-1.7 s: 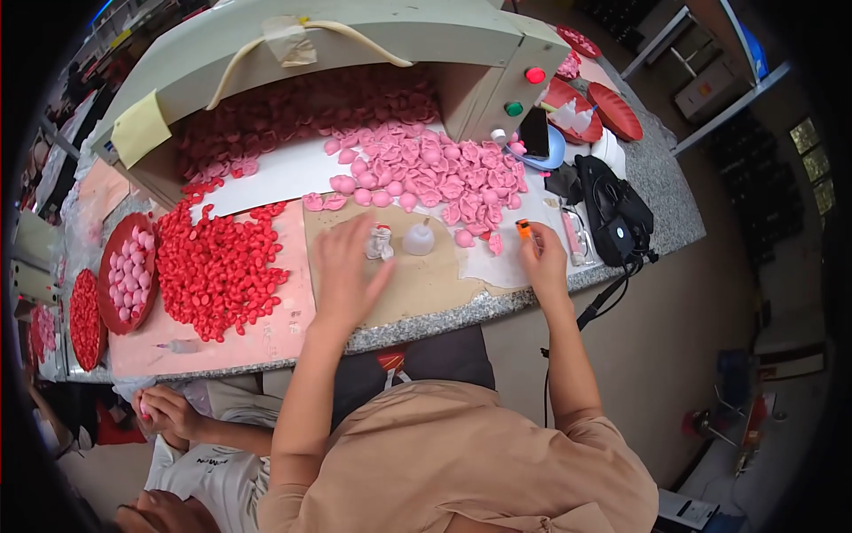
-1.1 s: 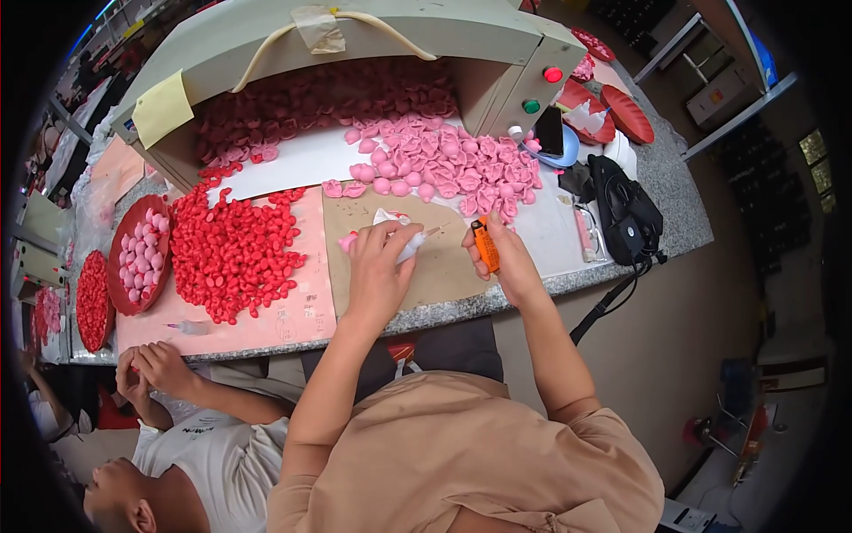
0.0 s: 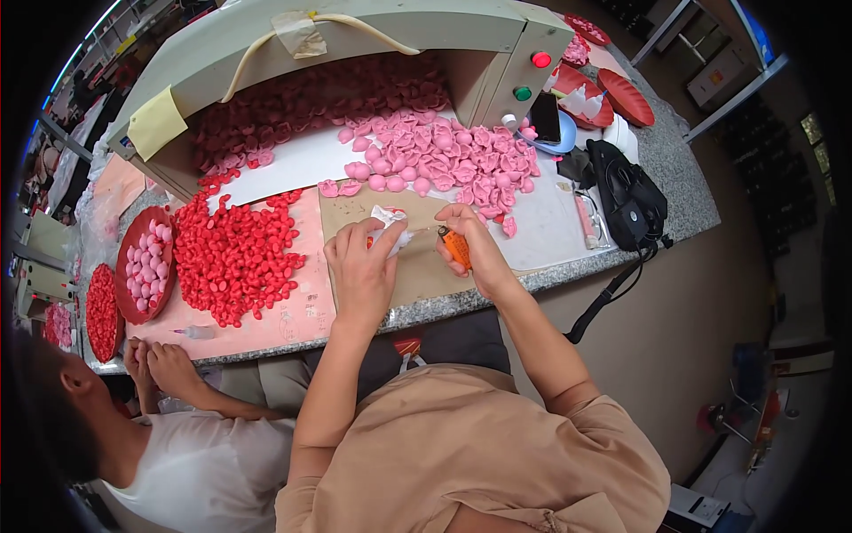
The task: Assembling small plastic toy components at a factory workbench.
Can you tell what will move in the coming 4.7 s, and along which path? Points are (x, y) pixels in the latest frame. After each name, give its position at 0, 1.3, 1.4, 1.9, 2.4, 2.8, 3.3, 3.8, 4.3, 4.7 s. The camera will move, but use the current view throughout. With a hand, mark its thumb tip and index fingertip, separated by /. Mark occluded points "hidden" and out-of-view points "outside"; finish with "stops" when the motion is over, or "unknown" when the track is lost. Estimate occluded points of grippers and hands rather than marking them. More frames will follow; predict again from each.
translucent glue squeeze bottle: (397, 241) (351, 261) (352, 271) (439, 262) (451, 254) (435, 261) (402, 268) (409, 283) (401, 267) (437, 245)
orange lighter: (455, 248) (551, 204) (562, 207) (558, 218) stops
crumpled white tissue: (387, 216) (387, 216) (387, 216) (387, 216) (382, 214) (371, 210) (351, 205) (303, 205) (404, 171) (404, 171)
round pink toy with red part: (352, 235) (352, 235) (352, 235) (352, 235) (352, 235) (352, 235) (352, 235) (352, 235) (352, 235) (347, 200)
left hand: (389, 257)/(402, 225) (368, 261)/(357, 238) (368, 270)/(357, 249) (416, 260)/(404, 238) (379, 230)/(371, 230) (348, 213)/(359, 214) (338, 226)/(337, 202) (307, 223)/(286, 197) (368, 196)/(366, 173) (367, 240)/(364, 211)
right hand: (454, 221)/(441, 220) (541, 201)/(548, 193) (552, 208)/(563, 197) (439, 277)/(430, 248) (455, 255)/(444, 245) (436, 264)/(427, 250) (401, 271)/(390, 262) (414, 279)/(397, 274) (405, 271)/(393, 255) (437, 252)/(433, 235)

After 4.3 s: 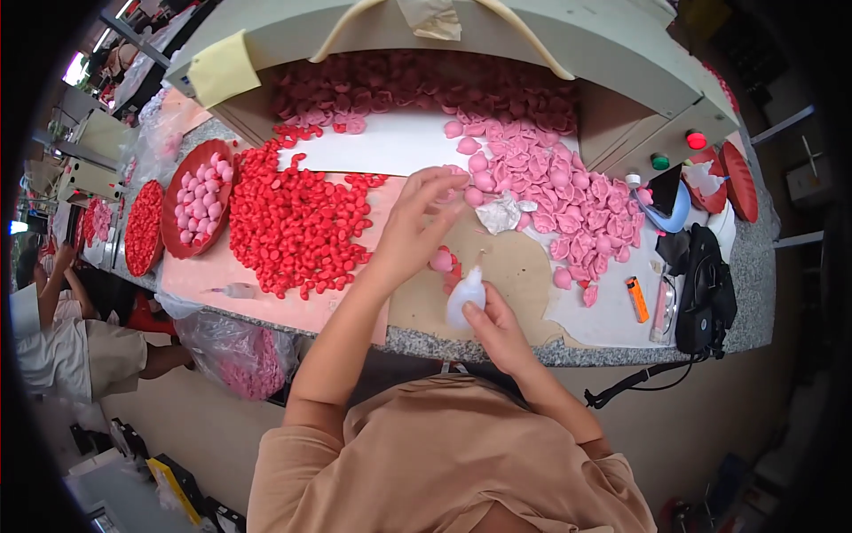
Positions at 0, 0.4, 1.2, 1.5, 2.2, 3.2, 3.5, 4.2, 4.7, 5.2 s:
translucent glue squeeze bottle: (466, 300) (511, 292) (475, 217) (484, 215) (480, 215) (480, 214) (482, 216) (476, 217) (469, 225) (467, 225)
round pink toy with red part: (442, 260) (434, 224) (367, 203) (380, 210) (380, 211) (376, 210) (377, 210) (399, 224) (416, 231) (415, 230)
left hand: (457, 217)/(463, 189) (440, 260)/(447, 225) (382, 217)/(380, 187) (397, 224)/(391, 192) (395, 221)/(387, 195) (399, 225)/(389, 191) (401, 225)/(391, 192) (423, 238)/(413, 209) (440, 245)/(432, 209) (438, 245)/(431, 205)
right hand: (469, 307)/(462, 281) (508, 300)/(511, 275) (484, 216)/(474, 202) (500, 208)/(480, 197) (496, 208)/(477, 200) (495, 212)/(479, 199) (495, 213)/(479, 200) (482, 215)/(474, 198) (475, 221)/(466, 210) (476, 223)/(465, 202)

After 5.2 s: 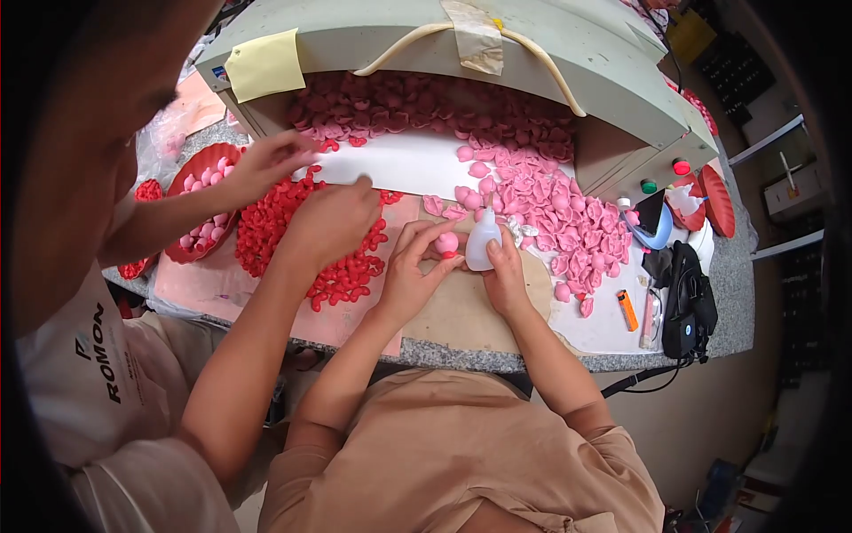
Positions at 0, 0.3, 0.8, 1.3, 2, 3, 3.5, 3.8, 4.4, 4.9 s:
translucent glue squeeze bottle: (483, 243) (495, 243) (512, 244) (516, 245) (514, 241) (511, 238) (502, 242) (500, 251) (505, 261) (498, 261)
round pink toy with red part: (446, 243) (447, 244) (442, 242) (439, 231) (439, 228) (437, 226) (424, 227) (432, 228) (427, 236) (427, 236)
left hand: (456, 261)/(453, 223) (455, 261)/(448, 228) (449, 256)/(441, 227) (439, 243)/(436, 217) (441, 238)/(440, 215) (439, 234)/(441, 214) (429, 240)/(424, 215) (436, 244)/(430, 216) (436, 250)/(428, 219) (435, 251)/(429, 223)
right hand: (494, 240)/(479, 221) (503, 241)/(490, 228) (522, 241)/(510, 230) (520, 243)/(516, 227) (517, 241)/(509, 228) (514, 237)/(505, 226) (505, 246)/(501, 230) (505, 249)/(500, 239) (495, 263)/(504, 255) (490, 263)/(502, 256)

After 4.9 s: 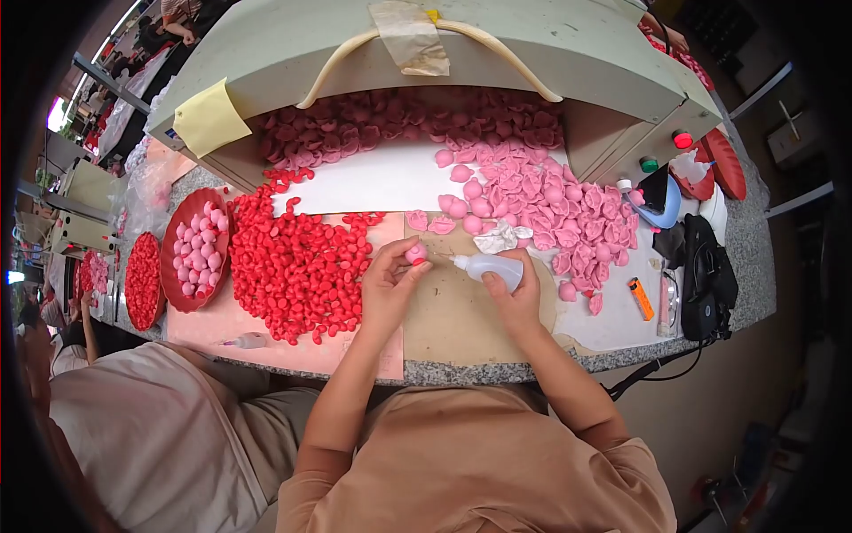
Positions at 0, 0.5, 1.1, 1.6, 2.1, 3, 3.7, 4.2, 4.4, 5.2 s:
right hand: (484, 274)/(496, 263) (480, 275)/(493, 264) (473, 273)/(489, 263) (473, 273)/(489, 263) (474, 274)/(488, 264) (482, 273)/(493, 262) (478, 276)/(490, 264) (478, 276)/(488, 264) (476, 277)/(487, 264) (466, 281)/(478, 258)

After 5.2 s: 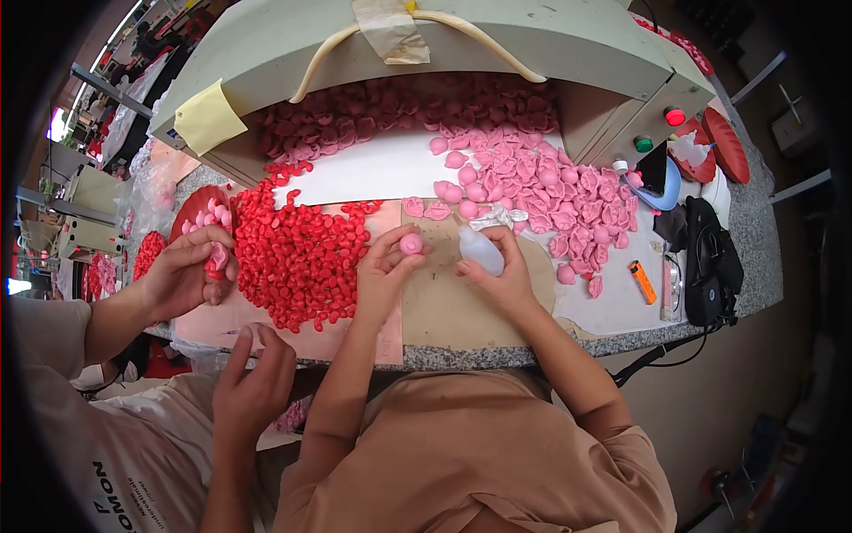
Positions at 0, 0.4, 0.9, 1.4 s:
translucent glue squeeze bottle: (481, 251) (481, 252) (493, 248) (463, 266)
round pink toy with red part: (410, 244) (397, 237) (357, 233) (361, 236)
left hand: (417, 254)/(410, 228) (405, 248)/(398, 219) (330, 241)/(349, 209) (336, 245)/(351, 212)
right hand: (462, 264)/(475, 241) (468, 259)/(469, 240) (485, 255)/(487, 234) (458, 277)/(465, 253)

